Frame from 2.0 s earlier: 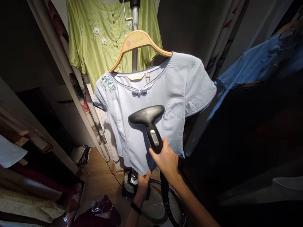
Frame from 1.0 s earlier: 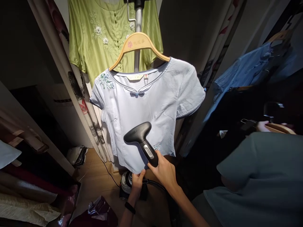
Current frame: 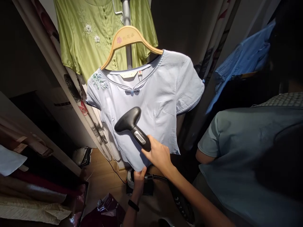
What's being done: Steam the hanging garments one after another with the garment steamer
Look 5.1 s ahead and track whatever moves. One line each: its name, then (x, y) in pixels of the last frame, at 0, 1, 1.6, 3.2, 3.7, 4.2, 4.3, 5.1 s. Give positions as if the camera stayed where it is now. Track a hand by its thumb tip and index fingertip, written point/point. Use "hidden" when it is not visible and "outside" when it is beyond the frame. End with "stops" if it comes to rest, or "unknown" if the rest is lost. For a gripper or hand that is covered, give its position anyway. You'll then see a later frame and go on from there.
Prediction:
black garment steamer head: (132, 127) (134, 133) (149, 135) (152, 131) (140, 121) (148, 128) (150, 130) (145, 119)
right hand: (144, 147)/(147, 141) (148, 151)/(148, 143) (162, 154)/(162, 147) (165, 151)/(167, 144) (153, 141)/(156, 134) (162, 148)/(165, 141) (164, 150)/(167, 143) (158, 140)/(162, 135)

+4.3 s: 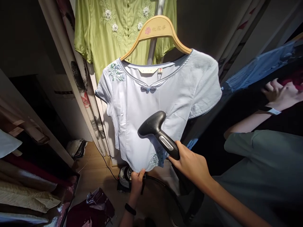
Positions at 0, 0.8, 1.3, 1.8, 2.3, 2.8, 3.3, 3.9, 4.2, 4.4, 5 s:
black garment steamer head: (157, 131) (154, 119) (151, 124) (147, 126) (135, 106) (139, 112) (164, 136) (183, 132) (183, 130) (168, 124) (174, 101)
pale blue embroidered blouse on wooden hanger: (151, 107) (150, 107) (148, 106) (147, 106) (152, 108) (162, 109) (162, 107) (151, 105) (151, 105) (150, 106) (147, 108)
left hand: (145, 168)/(140, 178) (145, 168)/(139, 179) (143, 167)/(138, 177) (143, 165)/(138, 176) (143, 167)/(138, 177) (146, 169)/(141, 179) (149, 166)/(148, 175) (121, 140)/(109, 137) unknown
right hand: (170, 153)/(174, 147) (166, 142)/(171, 137) (163, 145)/(167, 141) (160, 146)/(163, 140) (151, 125)/(153, 117) (154, 133)/(158, 126) (176, 162)/(178, 155) (180, 152)/(186, 152) (180, 149)/(185, 147) (173, 143)/(176, 138) (170, 125)/(179, 120)

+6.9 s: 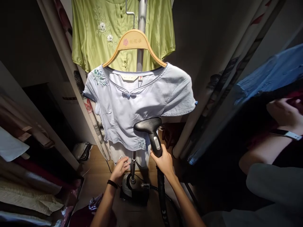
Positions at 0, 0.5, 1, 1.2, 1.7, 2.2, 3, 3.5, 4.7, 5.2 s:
black garment steamer head: (152, 132) (153, 132) (155, 156) (154, 147) (152, 145) (152, 137) (155, 145) (158, 160) (150, 131) (149, 128)
pale blue embroidered blouse on wooden hanger: (134, 112) (136, 114) stops
left hand: (128, 155)/(127, 156) (140, 151)/(141, 150) (142, 160)/(142, 158) (140, 159)/(141, 158) (140, 155)/(142, 156) (146, 159)/(147, 164) (146, 165)/(147, 169) (146, 167)/(147, 171) (150, 170)/(150, 172) (151, 170)/(151, 173)
right hand: (152, 150)/(156, 149) (154, 152)/(159, 149) (158, 175)/(161, 172) (157, 166)/(162, 163) (156, 164)/(159, 161) (155, 156)/(160, 152) (156, 164)/(161, 160) (161, 180)/(164, 177) (155, 154)/(159, 147) (157, 147)/(162, 140)

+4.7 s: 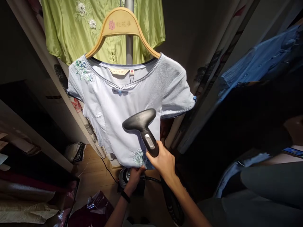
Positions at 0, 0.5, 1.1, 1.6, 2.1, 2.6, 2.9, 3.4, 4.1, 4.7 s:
black garment steamer head: (143, 127) (142, 124) (137, 135) (135, 124) (145, 138) (153, 132) (154, 149) (169, 167) (146, 161) (138, 138)
pale blue embroidered blouse on wooden hanger: (128, 112) (128, 112) (129, 112) (134, 111) (139, 112) (135, 113) (133, 114) (140, 109) (142, 114) (140, 114)
left hand: (145, 165)/(145, 166) (146, 165)/(146, 168) (145, 165)/(145, 170) (147, 166)/(147, 172) (150, 168)/(148, 176) (150, 169)/(152, 175) (147, 163)/(150, 166) (116, 147)/(119, 146) (116, 165)/(117, 166) (116, 167)/(118, 169)
right hand: (149, 149)/(153, 142) (151, 143)/(155, 135) (148, 156)/(149, 148) (143, 146)/(146, 137) (153, 159)/(156, 152) (156, 154)/(162, 148) (157, 168)/(160, 164) (164, 184)/(171, 183) (147, 186)/(153, 178) (137, 159)/(144, 153)

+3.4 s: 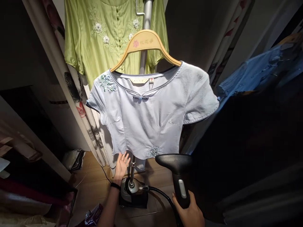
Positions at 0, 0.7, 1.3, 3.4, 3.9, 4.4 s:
black garment steamer head: (177, 174) (155, 167) (146, 144) hidden hidden outside
pale blue embroidered blouse on wooden hanger: (145, 115) (148, 120) (147, 120) (142, 115) (145, 120) (140, 125)
left hand: (121, 153)/(124, 152) (122, 172)/(123, 173) (123, 173)/(124, 176) (114, 191)/(112, 189) (122, 158)/(121, 154) (107, 192)/(108, 188)
right hand: (174, 192)/(181, 191) (159, 193)/(163, 184) (146, 165)/(152, 158) unknown

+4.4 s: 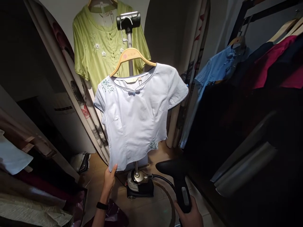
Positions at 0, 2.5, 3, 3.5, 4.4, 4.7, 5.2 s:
black garment steamer head: (178, 179) hidden hidden (198, 174) (135, 131) (136, 142) (134, 130)
pale blue embroidered blouse on wooden hanger: (137, 113) (136, 105) (140, 108) (144, 111) (135, 106) (135, 105) (133, 107)
left hand: (118, 164)/(117, 164) (135, 107)/(133, 107) (134, 116)/(130, 114) (124, 139)/(122, 138) (117, 146)/(114, 149) (117, 145)/(116, 144) (114, 145)/(113, 146)

